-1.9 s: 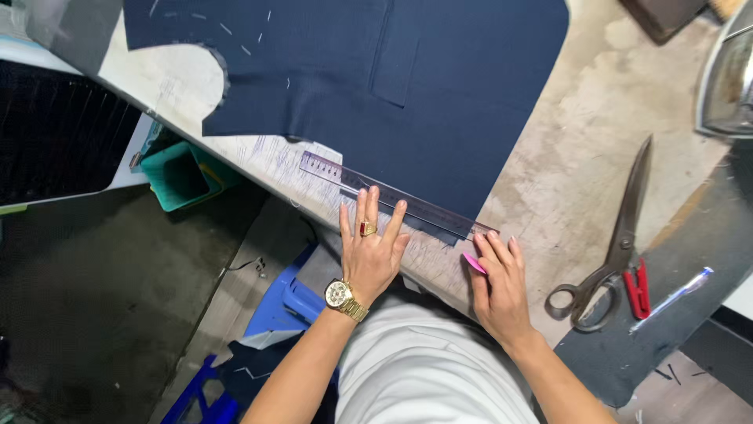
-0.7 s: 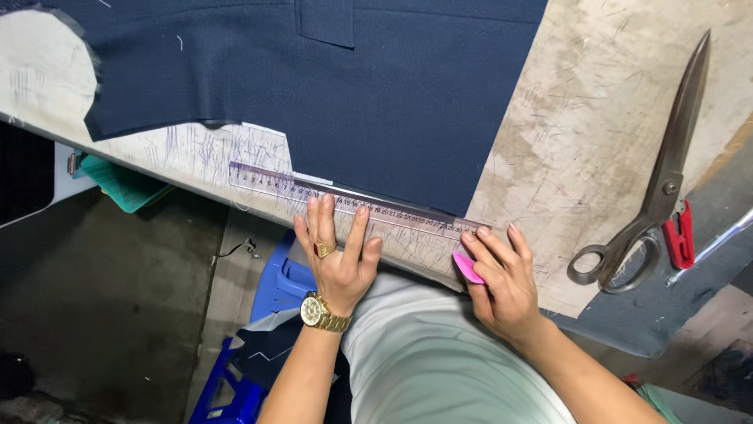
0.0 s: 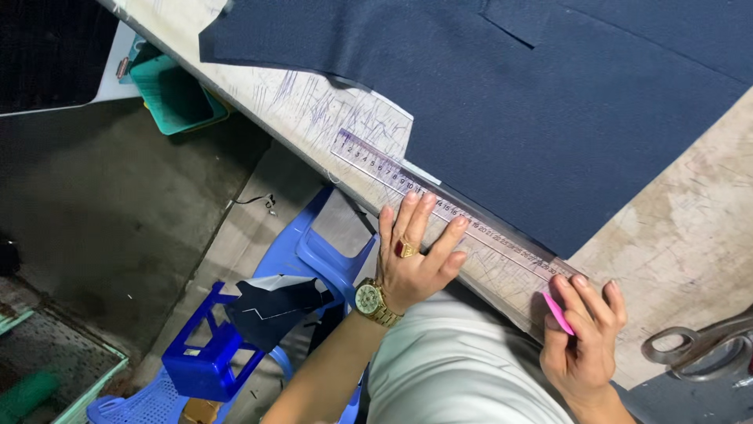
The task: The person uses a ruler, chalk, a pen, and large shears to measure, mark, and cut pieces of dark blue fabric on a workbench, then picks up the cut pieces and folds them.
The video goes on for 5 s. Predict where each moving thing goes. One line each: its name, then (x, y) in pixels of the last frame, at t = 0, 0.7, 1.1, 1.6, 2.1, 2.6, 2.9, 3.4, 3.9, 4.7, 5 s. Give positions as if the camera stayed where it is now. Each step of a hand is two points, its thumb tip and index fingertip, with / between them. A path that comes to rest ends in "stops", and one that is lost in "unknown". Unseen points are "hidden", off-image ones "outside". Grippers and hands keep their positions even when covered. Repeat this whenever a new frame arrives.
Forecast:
pink tailor's chalk: (558, 313) (557, 310) (559, 311) (557, 309) (557, 309) (555, 307) (558, 314) (502, 243) (475, 165) (502, 138) (506, 160)
left hand: (463, 257)/(462, 219) (456, 248)/(452, 223) (455, 239)/(428, 208) (454, 230)/(425, 200) (450, 228)/(425, 198) (434, 223)/(416, 200) (404, 215)/(410, 202) (365, 94)/(383, 80) (396, 117)/(411, 95) (421, 75)/(459, 87) (441, 50)/(473, 68)
right hand: (556, 317)/(563, 312) (560, 314)/(560, 314) (556, 314)/(558, 311) (557, 314)/(559, 312) (556, 313)/(560, 308) (556, 314)/(563, 304) (559, 319)/(565, 312) (500, 250)/(488, 238) (470, 167)/(463, 160) (495, 143)/(501, 144) (498, 165)/(504, 163)

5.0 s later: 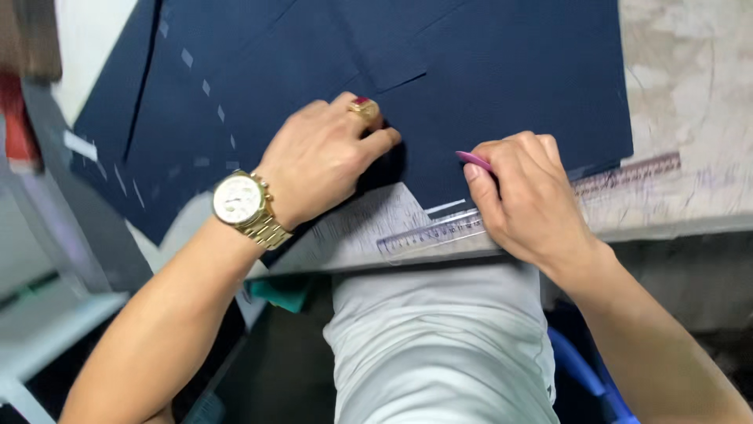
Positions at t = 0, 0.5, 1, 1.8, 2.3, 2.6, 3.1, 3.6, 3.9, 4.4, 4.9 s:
pink tailor's chalk: (474, 160) (540, 210) (496, 191) (501, 210) (456, 167) (466, 171) (472, 182) (460, 189) (461, 239) (436, 231) (435, 226)
left hand: (366, 148)/(395, 134) (392, 115)/(413, 80) (417, 70)/(459, 9) (388, 143)/(448, 104) (390, 147)/(419, 134) (386, 163)/(409, 161) (393, 175)/(420, 174) (397, 177)/(423, 180) (391, 186)/(435, 195) (411, 192)/(442, 201) (414, 190)/(441, 198)
right hand: (470, 170)/(476, 162) (539, 214)/(541, 212) (497, 191)/(496, 193) (498, 213)/(504, 209) (463, 170)/(463, 175) (469, 179)/(470, 179) (474, 183)/(474, 198) (456, 189)/(467, 189) (453, 236)/(459, 238) (425, 229)/(413, 243) (425, 224)/(414, 234)

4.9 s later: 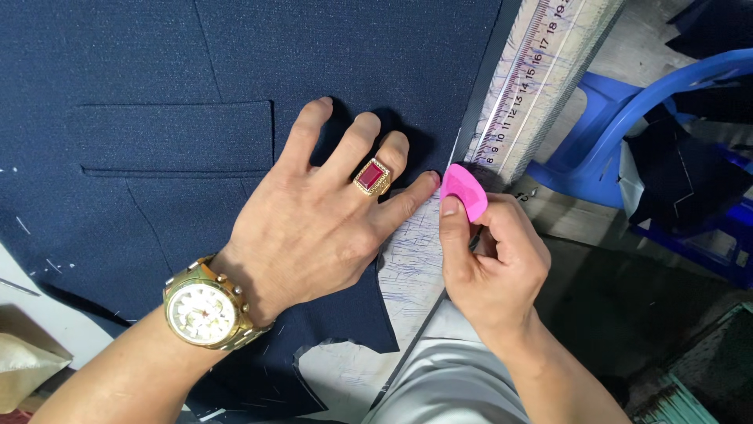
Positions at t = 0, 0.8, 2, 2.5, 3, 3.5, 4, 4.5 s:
clear plastic ruler: (518, 92) (518, 92) (518, 92) (518, 92) (508, 72) (511, 66) (513, 54) (511, 54)
pink tailor's chalk: (464, 191) (500, 210) outside outside outside outside outside outside
dark blue lined jacket panel: (247, 135) (247, 135) (170, 176) (194, 217) (266, 182) stops
left hand: (399, 207)/(430, 176) (381, 229)/(431, 171) (70, 243)/(6, 232) (182, 325)/(175, 306) (429, 256)/(419, 256) (488, 148)/(436, 162) (482, 195)/(440, 220) (453, 259)/(447, 263)
right hand: (453, 202)/(457, 222) (486, 222)/(504, 251) outside outside outside outside outside outside

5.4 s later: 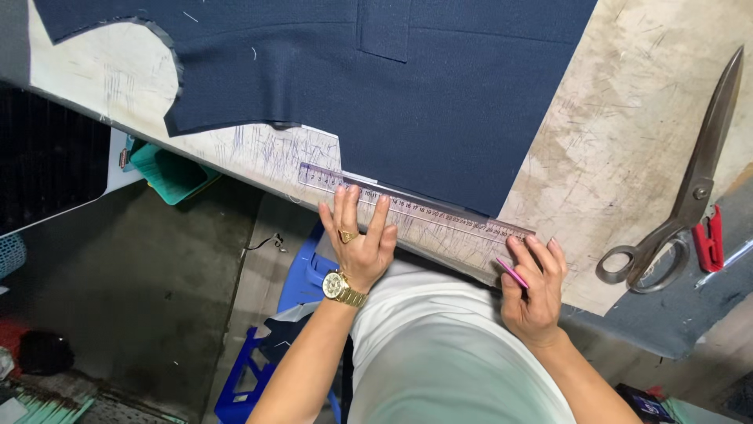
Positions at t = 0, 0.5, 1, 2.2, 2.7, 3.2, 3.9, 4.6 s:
clear plastic ruler: (414, 208) (416, 208) (413, 209) (411, 209) (406, 201) (366, 190) (411, 210) (415, 210)
pink tailor's chalk: (511, 272) (513, 272) (513, 273) (511, 267) (454, 218) (341, 172) (446, 203) (542, 229)
left hand: (394, 227)/(387, 198) (394, 228)/(388, 198) (396, 228)/(389, 198) (421, 239)/(426, 214) (435, 252)/(439, 220) (424, 251)/(429, 227) (430, 247)/(438, 220) (421, 239)/(424, 206)
right hand: (501, 273)/(510, 271) (502, 273)/(510, 273) (504, 273)/(512, 272) (503, 270)/(510, 270) (448, 227)/(448, 215) (353, 181)/(345, 168) (460, 215)/(455, 200) (549, 236)/(537, 225)

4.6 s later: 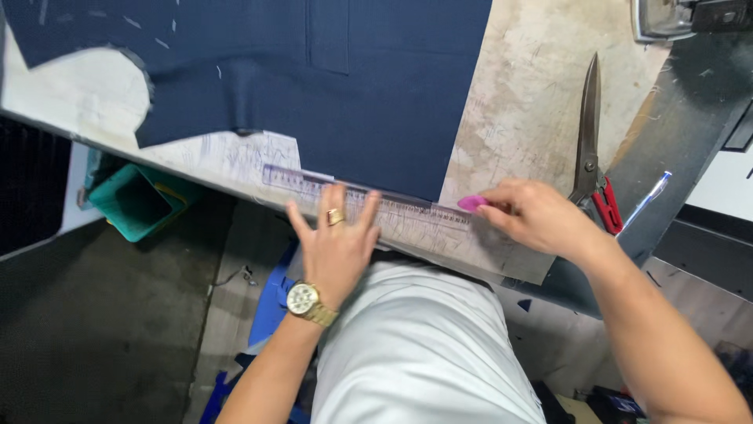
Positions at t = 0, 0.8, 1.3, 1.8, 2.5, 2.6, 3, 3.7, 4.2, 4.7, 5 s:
clear plastic ruler: (367, 200) outside outside stops
pink tailor's chalk: (472, 204) (482, 210) (490, 214) stops
large metal shears: (587, 168) (587, 168) (587, 168) (590, 194) (314, 280) (263, 268) (194, 225) (215, 173) (219, 169) stops
dark blue lined jacket panel: (312, 71) (312, 71) (312, 71) (299, 40) (281, 57) (268, 47) outside (308, 1) stops
left hand: (376, 227)/(375, 196) outside outside outside (438, 104)/(437, 111) (401, 67)/(406, 77) (328, 80)/(355, 96) (329, 99)/(356, 106) (328, 97)/(356, 102) stops
right hand: (477, 208)/(469, 202) (493, 183)/(521, 180) (591, 234)/(601, 231) (542, 245)/(553, 237) (258, 284)/(269, 282) (201, 280)/(217, 274) (139, 236)/(153, 226) (159, 149)/(167, 157) (155, 144)/(175, 155) stops

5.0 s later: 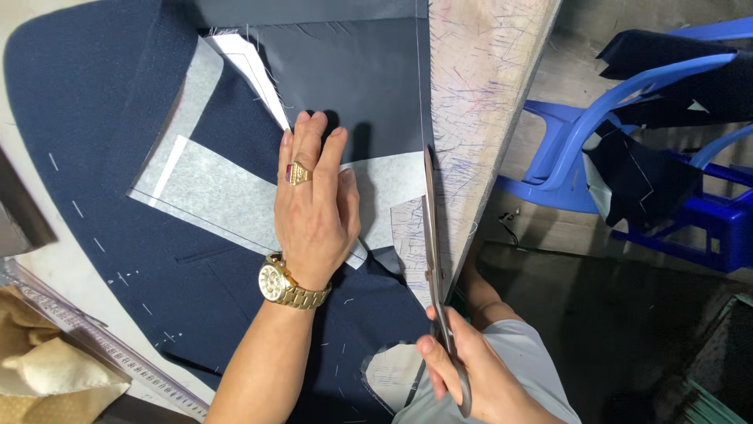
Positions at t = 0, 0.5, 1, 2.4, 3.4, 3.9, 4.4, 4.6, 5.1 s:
large metal shears: (434, 277) (433, 258) (430, 233) (428, 182) (425, 145) (489, 178) (671, 109) (618, 18) outside
dark blue lined jacket panel: (235, 206) (234, 207) (230, 205) (237, 197) (233, 194) (232, 209) (254, 256) (258, 252) (262, 233)
thin dark fabric strip: hidden hidden hidden hidden (437, 59) (457, 100) (499, 104) (567, 17) hidden
left hand: (339, 171)/(342, 133) (338, 171)/(338, 131) (336, 171)/(337, 133) (340, 167)/(336, 129) (344, 165)/(336, 128) (346, 165)/(348, 130) (376, 165)/(386, 134) (564, 109)/(565, 73) (333, 65)/(325, 49)
right hand: (421, 340)/(420, 322) (409, 317)/(411, 308) (410, 295)/(412, 286) (404, 244)/(409, 240) (406, 205)/(403, 221) (469, 224)/(458, 223) (645, 183)/(636, 178) (649, 96)/(621, 84) outside

